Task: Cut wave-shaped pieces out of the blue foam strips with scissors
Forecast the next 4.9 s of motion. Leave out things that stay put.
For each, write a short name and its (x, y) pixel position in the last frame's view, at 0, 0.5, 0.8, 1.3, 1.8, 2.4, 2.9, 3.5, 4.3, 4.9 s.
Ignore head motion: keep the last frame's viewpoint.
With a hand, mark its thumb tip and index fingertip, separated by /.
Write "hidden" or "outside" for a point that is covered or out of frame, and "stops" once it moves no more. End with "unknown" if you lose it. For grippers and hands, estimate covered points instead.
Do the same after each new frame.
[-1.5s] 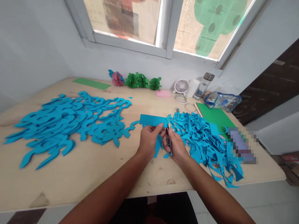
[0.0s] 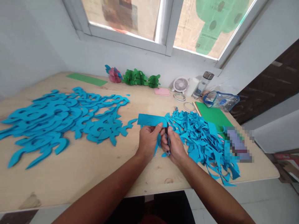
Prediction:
left hand: (166, 123)/(163, 136) (166, 124)/(163, 136) (165, 124)/(162, 135) (165, 124)/(162, 135) (166, 125)/(163, 137) (166, 128)/(162, 137) (167, 128)/(162, 135) (166, 131)/(158, 138) (165, 130)/(160, 137) (163, 127)/(160, 132)

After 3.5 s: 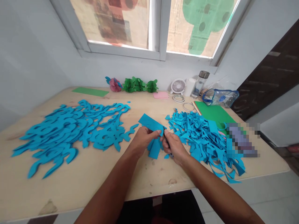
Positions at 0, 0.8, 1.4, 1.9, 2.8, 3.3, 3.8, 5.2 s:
blue foam strip: (152, 124) (152, 124) (152, 124) (152, 125) (156, 124) (155, 124) (156, 124) (159, 125)
left hand: (164, 132)/(157, 140) (163, 132)/(159, 139) (162, 129)/(159, 134) (162, 131)/(157, 137) (161, 130)/(158, 136) (163, 130)/(158, 136) (162, 131)/(155, 136) (159, 129)/(154, 135)

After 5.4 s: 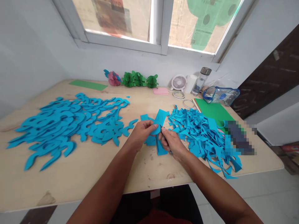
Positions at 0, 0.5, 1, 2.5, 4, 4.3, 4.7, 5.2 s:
left hand: (160, 126)/(154, 131) (160, 127)/(153, 132) (159, 125)/(153, 130) (163, 127)/(156, 131) (163, 126)/(159, 132) (162, 126)/(158, 133) (162, 126)/(159, 132) (162, 127)/(159, 135)

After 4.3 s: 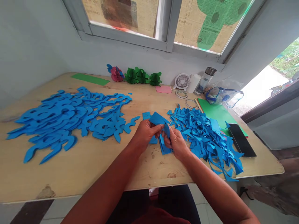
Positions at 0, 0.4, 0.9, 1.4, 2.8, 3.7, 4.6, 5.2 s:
blue foam strip: (160, 122) (162, 123) (161, 123) (162, 124) (161, 128) (162, 129) (161, 129) (159, 130)

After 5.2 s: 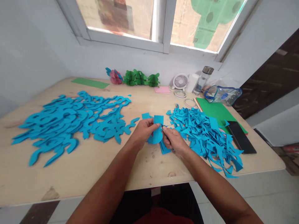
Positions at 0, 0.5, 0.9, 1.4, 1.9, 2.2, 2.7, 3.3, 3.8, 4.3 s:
blue foam strip: (158, 129) (157, 131) (158, 132) (158, 132) (157, 133) (158, 133) (158, 133) (160, 134) (161, 135) (159, 137)

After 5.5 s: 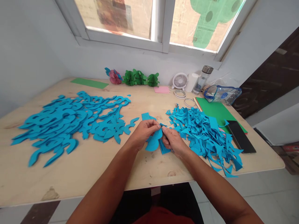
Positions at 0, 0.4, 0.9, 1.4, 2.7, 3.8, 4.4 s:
black scissors: (164, 131) (163, 131) (165, 131) (166, 129) (167, 137) stops
blue foam strip: (154, 139) (153, 139) (154, 139) (156, 130) (155, 120) stops
left hand: (163, 127)/(159, 130) (162, 128)/(158, 131) (163, 126)/(159, 130) (159, 119)/(156, 122) (162, 120)/(159, 128) (161, 121)/(159, 126) (163, 120)/(159, 125)
right hand: (161, 126)/(166, 140) (161, 127)/(166, 140) (163, 124)/(166, 138) (157, 133)/(161, 134) (164, 125)/(160, 134) stops

